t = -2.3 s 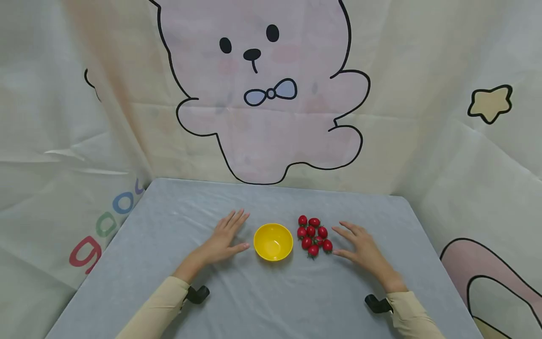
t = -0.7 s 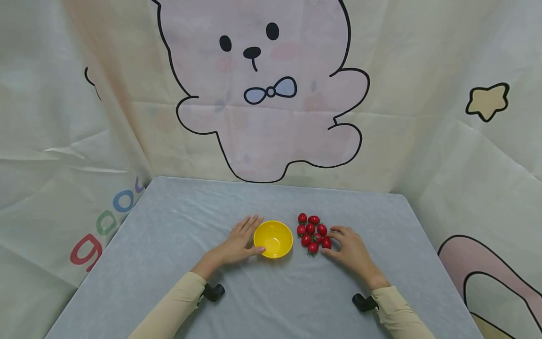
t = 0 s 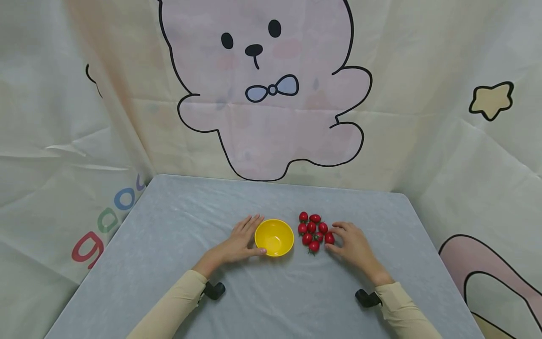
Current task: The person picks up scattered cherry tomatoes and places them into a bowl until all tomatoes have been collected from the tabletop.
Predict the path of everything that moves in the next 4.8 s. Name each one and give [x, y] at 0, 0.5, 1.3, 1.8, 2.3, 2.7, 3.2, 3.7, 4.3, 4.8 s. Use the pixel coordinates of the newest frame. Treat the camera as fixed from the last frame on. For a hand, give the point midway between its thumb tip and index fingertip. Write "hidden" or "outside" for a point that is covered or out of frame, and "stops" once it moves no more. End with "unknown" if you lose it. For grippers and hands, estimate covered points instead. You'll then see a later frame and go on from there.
red cherry tomato: [329, 239] [327, 233] [310, 227] [298, 225] [288, 225] [282, 227] [275, 231] [272, 234] [270, 236] [268, 238]
right hand: [331, 241] [328, 235] [311, 230] [299, 228] [289, 230] [283, 230] [276, 233] stops

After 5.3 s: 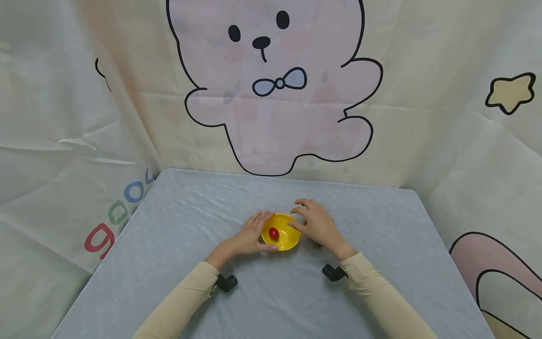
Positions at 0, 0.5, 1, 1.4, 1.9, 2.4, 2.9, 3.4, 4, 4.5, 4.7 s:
red cherry tomato: [325, 233] [325, 233] [325, 233] [325, 233] [325, 233] [326, 231] [325, 232] [325, 231] [324, 226] [319, 221] [316, 219]
right hand: [293, 220] [308, 219] [319, 224] [326, 227] [328, 230] [329, 233] [329, 236] [328, 235] [327, 230] [321, 224] [318, 223]

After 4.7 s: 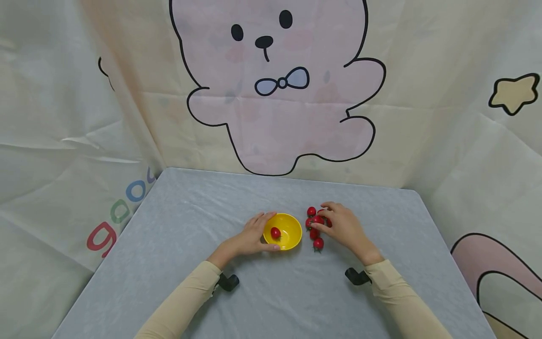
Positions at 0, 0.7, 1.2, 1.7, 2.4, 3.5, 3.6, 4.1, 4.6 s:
red cherry tomato: [318, 219] [302, 219] [295, 220] [290, 222] [287, 225] [287, 236] stops
right hand: [320, 223] [305, 222] [298, 224] [293, 225] [290, 226] [287, 230] [287, 230] [290, 229] [293, 227]

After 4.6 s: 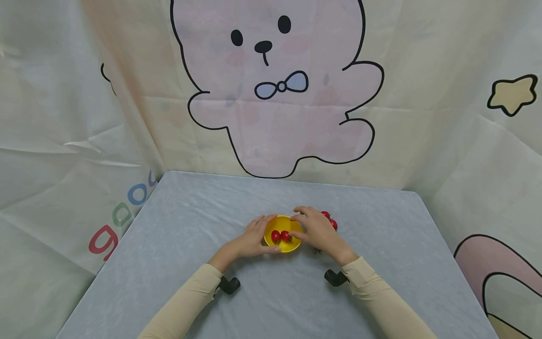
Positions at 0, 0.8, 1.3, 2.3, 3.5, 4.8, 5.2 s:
right hand: [293, 229] [307, 227] [317, 232] [322, 243] stops

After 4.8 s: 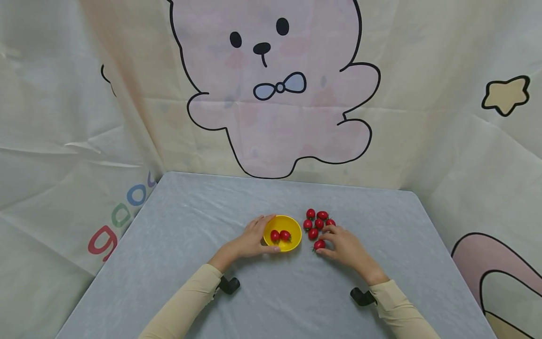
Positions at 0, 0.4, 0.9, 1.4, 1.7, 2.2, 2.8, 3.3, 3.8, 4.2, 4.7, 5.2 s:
red cherry tomato: [319, 245] [320, 242] [319, 238] [317, 233] [316, 230] [314, 227] [303, 225] [297, 227] [290, 232] [285, 234] [286, 236] [285, 243]
right hand: [322, 249] [322, 246] [322, 242] [319, 237] [318, 234] [317, 231] [305, 229] [299, 231] [292, 236] [288, 239] stops

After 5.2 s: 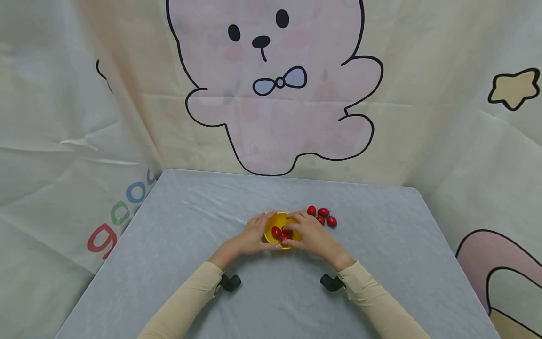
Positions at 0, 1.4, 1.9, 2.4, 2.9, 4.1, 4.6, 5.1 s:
right hand: [286, 239] [307, 223] [318, 226] [318, 233] [318, 235] [318, 234] [315, 235] [312, 235]

